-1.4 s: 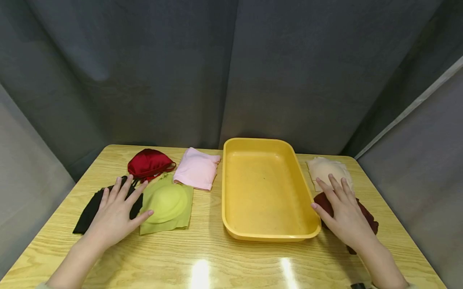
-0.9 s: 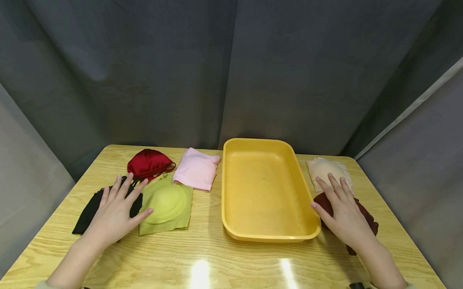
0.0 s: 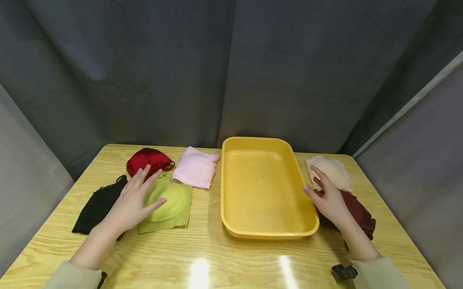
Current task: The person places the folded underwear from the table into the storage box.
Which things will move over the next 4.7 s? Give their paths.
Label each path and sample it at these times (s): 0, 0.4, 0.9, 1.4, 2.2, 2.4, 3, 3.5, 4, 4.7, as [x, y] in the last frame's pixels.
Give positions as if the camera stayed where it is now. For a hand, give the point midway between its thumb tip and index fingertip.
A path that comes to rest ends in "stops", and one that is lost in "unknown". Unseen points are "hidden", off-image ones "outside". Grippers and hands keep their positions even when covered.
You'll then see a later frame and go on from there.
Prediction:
right hand: [311, 175] [311, 175] [310, 183] stops

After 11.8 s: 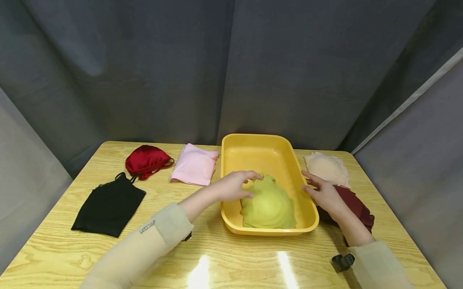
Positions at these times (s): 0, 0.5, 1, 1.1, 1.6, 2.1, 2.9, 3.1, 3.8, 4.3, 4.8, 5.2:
left hand: [264, 185] [258, 179] [248, 173] [245, 172] [229, 167] [205, 164] [165, 166] [154, 168] [133, 172] [126, 177] [122, 183] [121, 185]

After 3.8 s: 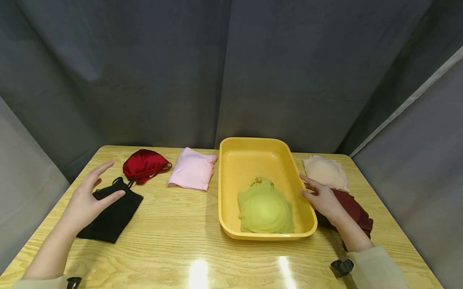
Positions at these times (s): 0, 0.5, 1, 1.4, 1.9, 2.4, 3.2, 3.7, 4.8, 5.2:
black folded camisole bra: [111, 214] [111, 214] [111, 214] [111, 214] [111, 214] [108, 212] [110, 211] [110, 209] [111, 204] [116, 199]
left hand: [130, 176] [123, 182] [119, 187] [118, 189] [120, 190] [124, 192] [126, 189] [126, 189] [128, 186] [133, 181]

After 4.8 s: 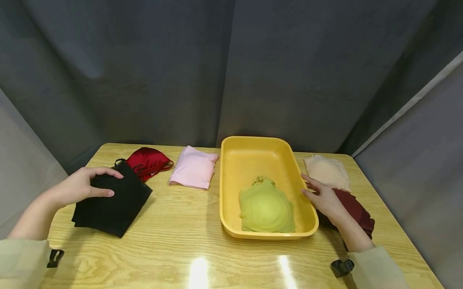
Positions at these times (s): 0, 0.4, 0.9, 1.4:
black folded camisole bra: [114, 201] [119, 195] [128, 184] [137, 172]
left hand: [130, 184] [134, 179] [140, 169] [146, 160]

